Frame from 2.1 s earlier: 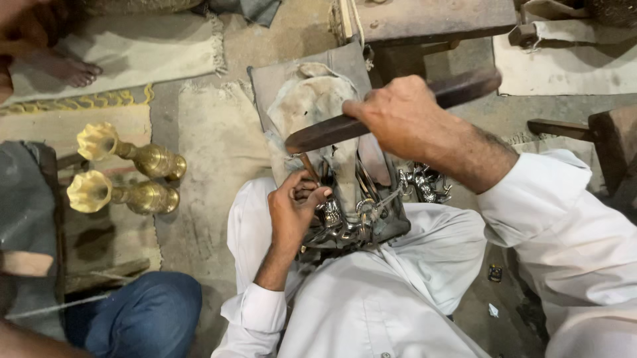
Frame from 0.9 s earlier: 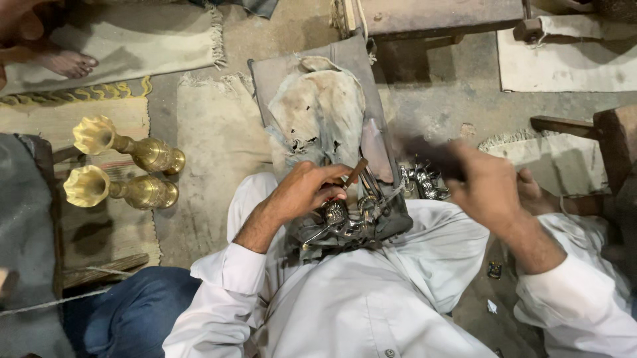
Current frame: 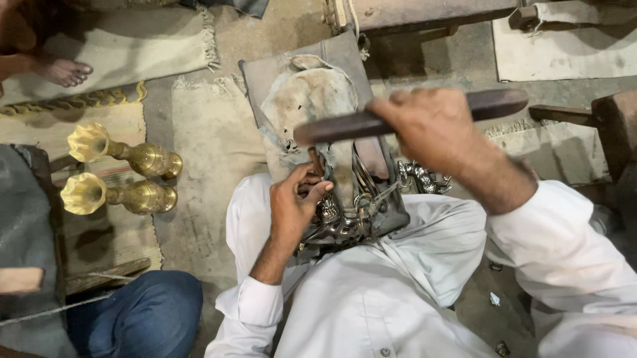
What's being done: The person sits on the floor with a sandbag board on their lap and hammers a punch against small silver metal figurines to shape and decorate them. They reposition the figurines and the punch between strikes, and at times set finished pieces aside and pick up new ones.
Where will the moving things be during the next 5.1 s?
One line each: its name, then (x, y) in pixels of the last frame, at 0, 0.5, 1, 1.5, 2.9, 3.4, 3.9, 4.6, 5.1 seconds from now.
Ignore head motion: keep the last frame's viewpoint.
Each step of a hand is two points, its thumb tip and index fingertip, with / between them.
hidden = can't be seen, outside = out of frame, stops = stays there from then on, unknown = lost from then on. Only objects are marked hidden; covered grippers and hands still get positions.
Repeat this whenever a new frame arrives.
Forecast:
dark wooden striking stick: (411, 117) (443, 141) (443, 179) (444, 189) (437, 192) (470, 163) (405, 202) (389, 196) (368, 197)
small metal punch: (317, 165) (348, 165) (355, 174) (357, 177) (361, 180) (341, 178) (294, 167) (275, 165) (275, 169)
left hand: (329, 185)/(318, 165) (343, 189)/(347, 164) (346, 192)/(356, 168) (347, 193)/(359, 172) (345, 197)/(359, 177) (339, 191)/(343, 171) (309, 186)/(302, 169) (299, 178)/(285, 166) (300, 179)/(286, 170)
right hand: (402, 118)/(383, 109) (435, 159)/(437, 132) (438, 193)/(438, 163) (445, 202)/(441, 173) (442, 204)/(439, 180) (436, 180)/(450, 168) (391, 216)/(390, 201) (373, 215)/(372, 196) (358, 221)/(363, 210)

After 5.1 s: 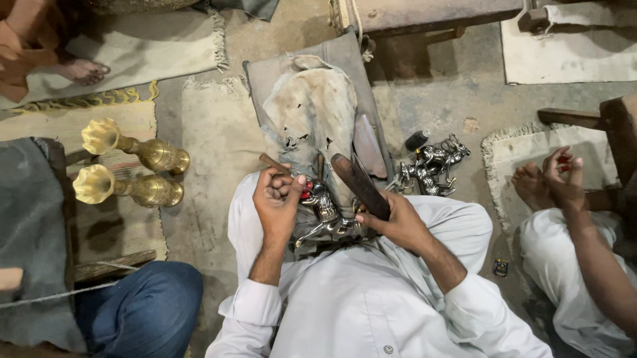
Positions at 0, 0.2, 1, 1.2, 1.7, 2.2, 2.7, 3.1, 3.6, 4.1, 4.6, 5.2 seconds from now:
dark wooden striking stick: (370, 197) (373, 203) (363, 211) (362, 212) (392, 202) (389, 152) (408, 116) (395, 113) (406, 113) (417, 116) (425, 144) (397, 127)
small metal punch: (278, 167) (280, 182) (275, 156) (272, 162) (267, 175) (301, 177) (310, 175) (313, 169) (321, 163) (333, 165) (310, 172) (303, 183)
silver animal figurine: (329, 213) (332, 220) (323, 202) (322, 203) (330, 213) (334, 218) stops
left hand: (302, 178)/(288, 168) (303, 191)/(290, 182) (296, 161)/(283, 155) (295, 165)/(281, 159) (293, 183)/(278, 174) (319, 182)/(302, 181) (321, 181)/(307, 178) (323, 180)/(308, 172) (330, 178)/(316, 167) (336, 180)/(329, 160) (325, 184)/(310, 174) (321, 186)/(306, 184)
right hand: (359, 220)/(364, 210) (361, 226)/(367, 216) (350, 219)/(363, 208) (352, 223)/(366, 214) (377, 223)/(381, 208) (385, 161)/(379, 138) (390, 120)/(370, 113) (395, 122)/(376, 101) (407, 129)/(393, 102) (416, 136)/(415, 110) (424, 158)/(409, 132) (379, 128)/(366, 118)

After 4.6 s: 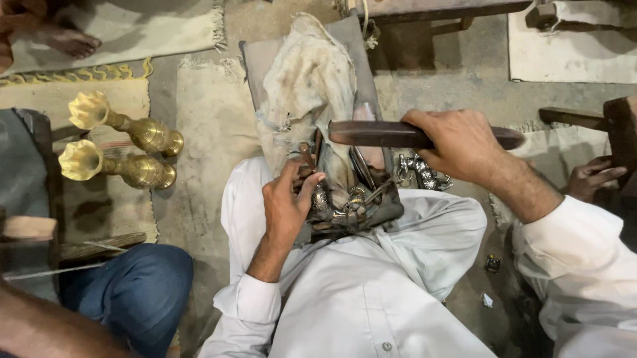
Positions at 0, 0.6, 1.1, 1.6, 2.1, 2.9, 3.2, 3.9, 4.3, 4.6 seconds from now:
dark wooden striking stick: (426, 136) (399, 116) (372, 122) (403, 126) (446, 132) (436, 133) (423, 120) (386, 137) (414, 136) (392, 147)
small metal punch: (308, 159) (299, 171) (298, 175) (307, 176) (331, 165) (324, 169) (311, 174) (302, 187) (297, 193) (259, 167)
left hand: (322, 172)/(307, 162) (318, 175)/(302, 172) (318, 176)/(302, 178) (320, 178)/(308, 172) (331, 174)/(331, 157) (318, 180)/(322, 164) (318, 179)/(311, 170) (317, 186)/(306, 180) (321, 189)/(305, 180) (288, 175)/(270, 164)
right hand: (424, 150)/(410, 124) (381, 116)/(368, 105) (380, 125)/(363, 102) (404, 123)/(392, 105) (439, 145)/(425, 122) (425, 133)/(412, 119) (405, 130)/(388, 107) (350, 145)/(339, 129) (368, 146)/(359, 131) (401, 165)/(384, 149)

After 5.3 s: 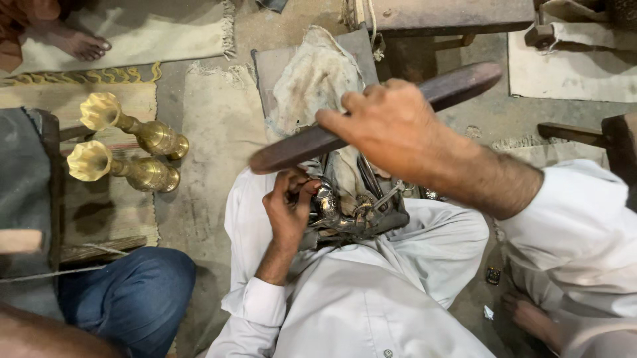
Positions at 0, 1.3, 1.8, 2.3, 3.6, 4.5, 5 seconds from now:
dark wooden striking stick: (376, 117) (431, 118) (429, 140) (456, 146) (329, 114) (334, 106) (368, 79)
small metal punch: (297, 182) (312, 179) (325, 178) (310, 175) (291, 187) (286, 185) (294, 167)
left hand: (314, 181)/(302, 173) (313, 185)/(316, 172) (314, 189)/(324, 167) (315, 182)/(312, 169) (312, 187)/(295, 183) (311, 184)/(293, 181) (316, 176)/(299, 171)
right hand: (355, 128)/(335, 111) (408, 121)/(381, 107) (419, 145)/(407, 127) (439, 159)/(425, 141) (297, 137)/(290, 123) (304, 122)/(287, 108) (325, 110)/(320, 93)

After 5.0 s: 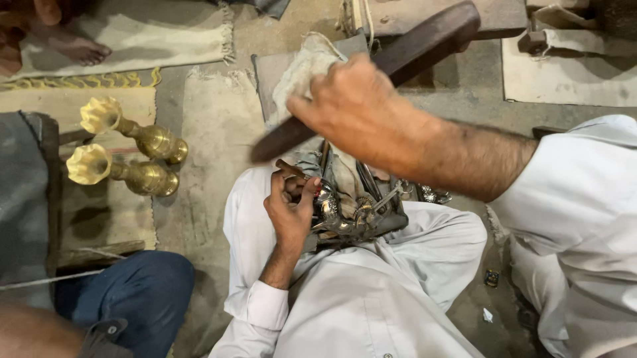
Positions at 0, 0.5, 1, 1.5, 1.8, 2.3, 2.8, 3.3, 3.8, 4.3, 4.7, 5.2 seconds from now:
dark wooden striking stick: (366, 83) (394, 95) (436, 129) (442, 159) (447, 175) (390, 142) (422, 130) (448, 160) (438, 149) (363, 127) (291, 152) (380, 200)
small metal punch: (293, 171) (307, 165) (331, 170) (338, 175) (338, 176) (294, 185) (318, 178) (330, 191) (306, 185) (290, 194) (286, 199) (271, 179)
left hand: (315, 179)/(299, 174) (320, 180)/(306, 164) (332, 187)/(330, 166) (332, 188)/(339, 168) (330, 190)/(337, 171) (311, 190)/(302, 180) (321, 190)/(315, 174) (322, 201)/(333, 184) (312, 190)/(308, 180) (311, 195)/(298, 195) (308, 198)/(294, 196) (297, 181)/(279, 175)
right hand: (324, 114)/(319, 97) (379, 110)/(353, 94) (429, 139)/(415, 112) (444, 172)/(432, 144) (446, 187)/(434, 154) (396, 145)/(384, 116) (411, 144)/(400, 122) (439, 160)/(427, 151) (433, 160)/(418, 133) (322, 151)/(309, 135) (323, 161)/(293, 132) (369, 223)/(375, 199)

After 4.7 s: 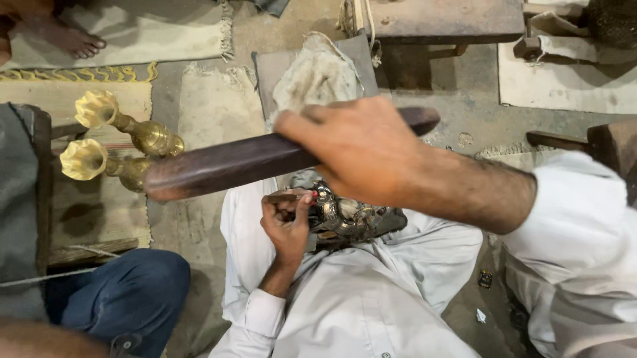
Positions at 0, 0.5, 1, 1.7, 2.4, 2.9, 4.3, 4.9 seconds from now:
dark wooden striking stick: (292, 151) (377, 201) (383, 192) (386, 202) (383, 205) (384, 206) (372, 205) (392, 220)
small metal punch: (284, 198) (269, 178) (282, 155) (245, 153) hidden hidden (267, 207) (260, 172)
silver animal figurine: (331, 211) (330, 211) (329, 209) (320, 198) (320, 198) (320, 198) (320, 204) (320, 207)
left hand: (306, 198)/(291, 196) (295, 180)/(277, 174) (305, 162)/(291, 155) (245, 159)/(253, 154) (298, 147)/(291, 142) (296, 148)/(293, 145) (287, 206)/(277, 202) (279, 185)/(268, 167)
right hand: (323, 161)/(294, 132) (366, 223)/(372, 200) (365, 208)/(372, 199) (367, 208)/(372, 203) (365, 214)/(371, 211) (367, 215)/(373, 214) (356, 222)/(360, 211) (373, 223)/(379, 216)

